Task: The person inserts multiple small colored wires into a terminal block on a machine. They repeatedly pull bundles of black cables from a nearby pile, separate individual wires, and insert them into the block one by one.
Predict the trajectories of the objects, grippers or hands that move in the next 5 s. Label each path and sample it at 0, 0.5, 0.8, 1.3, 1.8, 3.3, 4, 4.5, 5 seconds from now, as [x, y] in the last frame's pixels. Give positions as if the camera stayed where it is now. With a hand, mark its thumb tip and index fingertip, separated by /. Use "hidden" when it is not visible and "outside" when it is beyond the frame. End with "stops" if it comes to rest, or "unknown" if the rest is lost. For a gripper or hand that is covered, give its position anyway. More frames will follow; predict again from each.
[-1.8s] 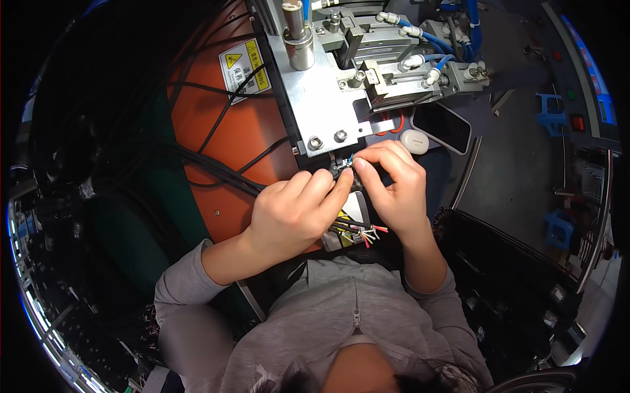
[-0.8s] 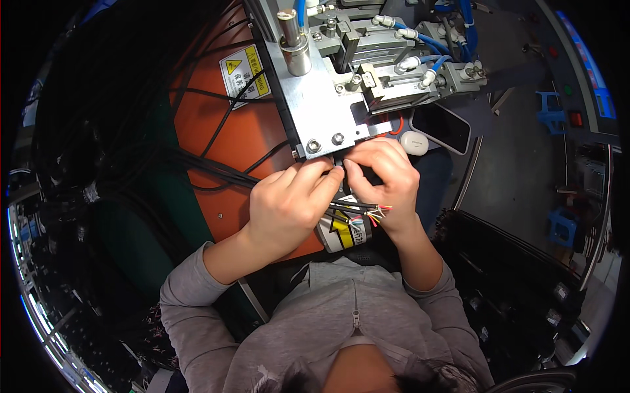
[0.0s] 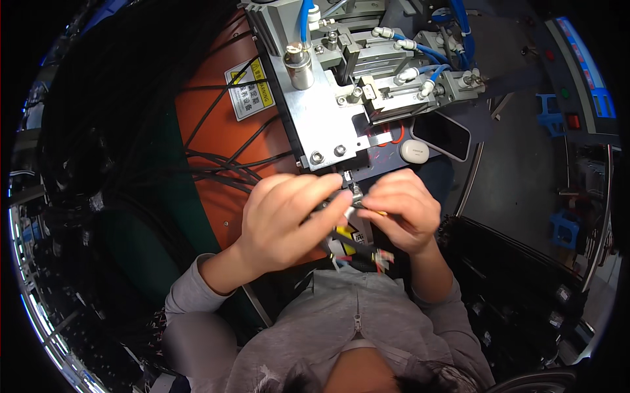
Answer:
small bunch of black cables with colored wire ends: [254, 183] [262, 188] [262, 190] [266, 192] [264, 192] [274, 183] [267, 184] [270, 192] [269, 193]
left hand: [340, 215]/[342, 194] [337, 199]/[334, 187] [330, 198]/[332, 187] [328, 201]/[347, 183] [327, 195]/[346, 175] [341, 208]/[337, 192] [322, 199]/[333, 180] [328, 213]/[349, 185] [326, 199]/[345, 179]
right hand: [356, 213]/[367, 200] [341, 197]/[345, 187] [350, 178]/[361, 178] [361, 174]/[363, 168] [357, 170]/[361, 171] [350, 206]/[364, 185] [356, 186]/[369, 183] [361, 177]/[364, 173] [359, 172]/[363, 173]

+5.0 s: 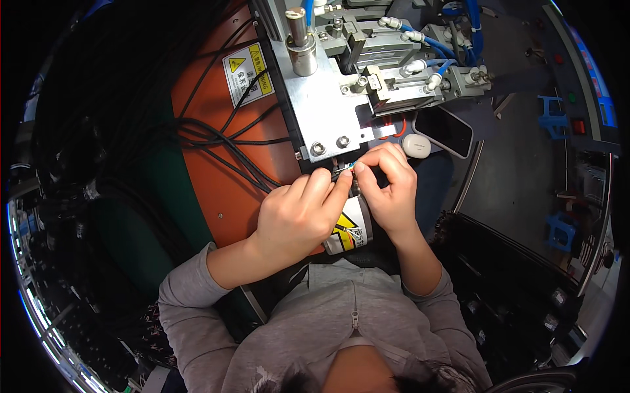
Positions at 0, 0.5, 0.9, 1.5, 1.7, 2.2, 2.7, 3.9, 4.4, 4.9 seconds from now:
small bunch of black cables with colored wire ends: [266, 185] [262, 176] [249, 168] [255, 175] [253, 178] [262, 170] [261, 182] hidden hidden hidden
left hand: [325, 192]/[345, 172] [316, 193]/[323, 178] [322, 188]/[314, 169] [333, 196]/[335, 184] [333, 193]/[330, 191] [332, 190]/[339, 179] [326, 190]/[349, 170] [272, 176]/[308, 152] [350, 160]/[384, 151] [399, 168]/[428, 165]
right hand: [360, 165]/[364, 166] [351, 163]/[357, 162] [338, 209]/[340, 197] [344, 186]/[352, 172] [342, 186]/[348, 176] [358, 184]/[368, 180] [359, 168]/[366, 173] [324, 139]/[332, 144] [380, 146]/[384, 152] [388, 190]/[395, 189]

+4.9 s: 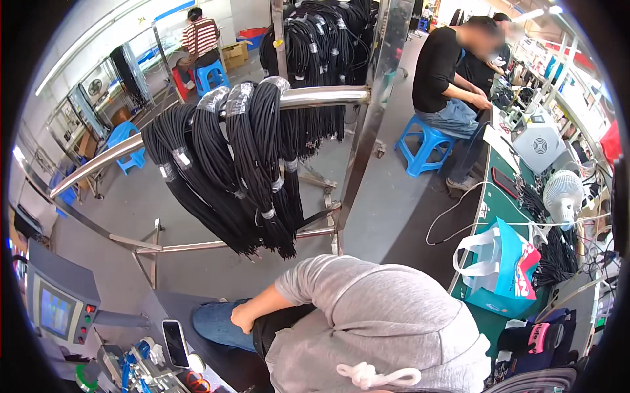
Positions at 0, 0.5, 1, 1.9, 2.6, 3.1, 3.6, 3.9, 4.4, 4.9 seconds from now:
left hand: [209, 386]/[195, 377] outside outside outside outside outside outside outside outside outside
right hand: [249, 332]/[247, 324] [255, 332]/[252, 325] outside outside outside outside outside outside [191, 345]/[172, 338] [235, 321]/[232, 322]

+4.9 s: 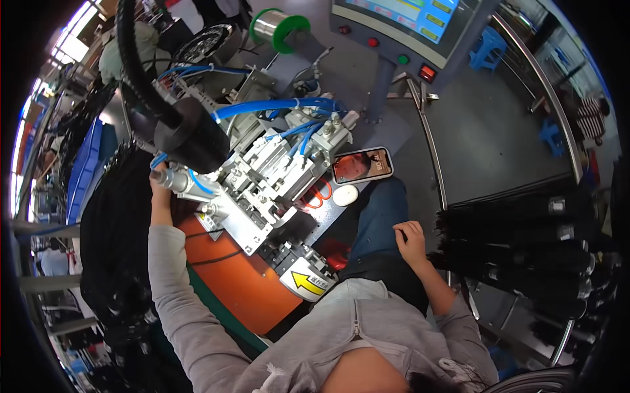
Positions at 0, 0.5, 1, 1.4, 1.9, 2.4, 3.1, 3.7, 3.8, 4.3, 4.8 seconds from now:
black cable bundle with metal connectors: [128, 177] [166, 152] [124, 232] [130, 239] [132, 236] [138, 226] [155, 217] [162, 186] stops
left hand: [170, 165]/[165, 159] [173, 156]/[172, 152] [118, 232]/[121, 216] [121, 247]/[125, 227] [118, 247]/[122, 233] [120, 244]/[126, 233] [125, 246]/[130, 229] [146, 169]/[116, 155] [156, 208]/[131, 191] [190, 319]/[168, 315] [166, 290]/[170, 291]
right hand: [396, 231]/[394, 228] [394, 227]/[393, 225] [404, 215]/[402, 214] [404, 211]/[405, 210] [408, 208]/[407, 206] [407, 207]/[409, 206] [406, 208]/[408, 207] [387, 205]/[393, 192] [373, 206]/[380, 191] [338, 198]/[347, 178] [248, 302]/[236, 291]

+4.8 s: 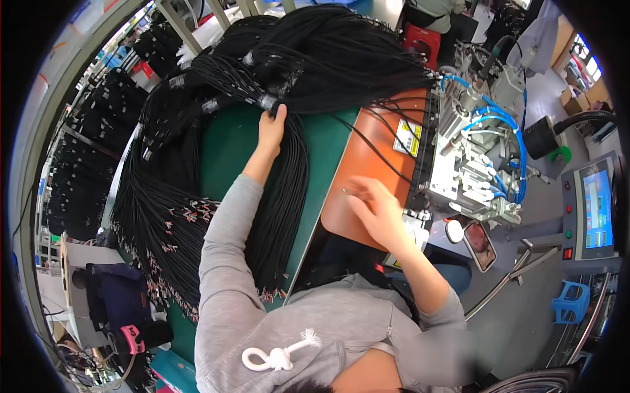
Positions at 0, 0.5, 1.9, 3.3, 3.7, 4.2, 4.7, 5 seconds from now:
thick black cable bundle with colored wire ends: [287, 177] [329, 169] [384, 199] [362, 172] [355, 178] [355, 183] [351, 190] [352, 188]
left hand: [283, 106]/[278, 110] [332, 116]/[333, 120] [358, 209]/[392, 180] [419, 228]/[424, 213] [416, 225]/[416, 218] [410, 230]/[425, 220] [410, 221]/[428, 220] [409, 222]/[428, 220]
right hand: [351, 199]/[354, 183] [324, 136]/[318, 148] [424, 216]/[398, 218] [430, 218]/[441, 212] [428, 220]/[439, 221] [435, 230]/[437, 233] [432, 227]/[434, 228] [432, 224]/[434, 227]

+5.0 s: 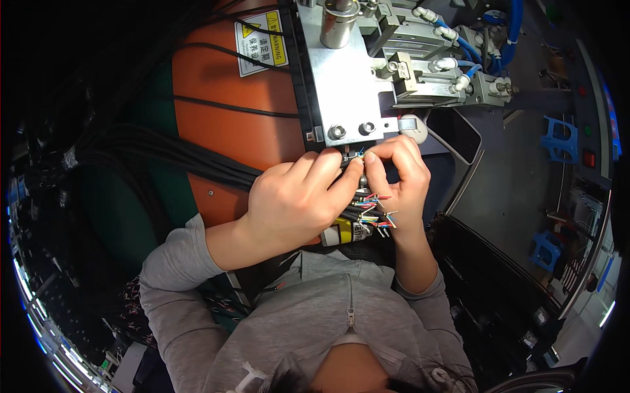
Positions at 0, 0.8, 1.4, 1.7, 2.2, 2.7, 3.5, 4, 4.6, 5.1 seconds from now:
thick black cable bundle with colored wire ends: [224, 171] [214, 166] [216, 164] [213, 164] [215, 166] [222, 169] stops
left hand: [327, 176]/[356, 159] [318, 177]/[322, 172] [331, 201]/[346, 174] [336, 199]/[341, 177] [333, 194]/[342, 181] [333, 195]/[358, 176] [333, 189]/[367, 180] [329, 181]/[354, 160] [328, 176]/[357, 161] [322, 175]/[355, 160]
right hand: [367, 154]/[373, 157] [367, 151]/[375, 150] [348, 190]/[364, 184] [352, 193]/[371, 170] [361, 178]/[379, 177] [377, 176]/[379, 173] [380, 176]/[381, 175] [367, 159]/[372, 162] stops

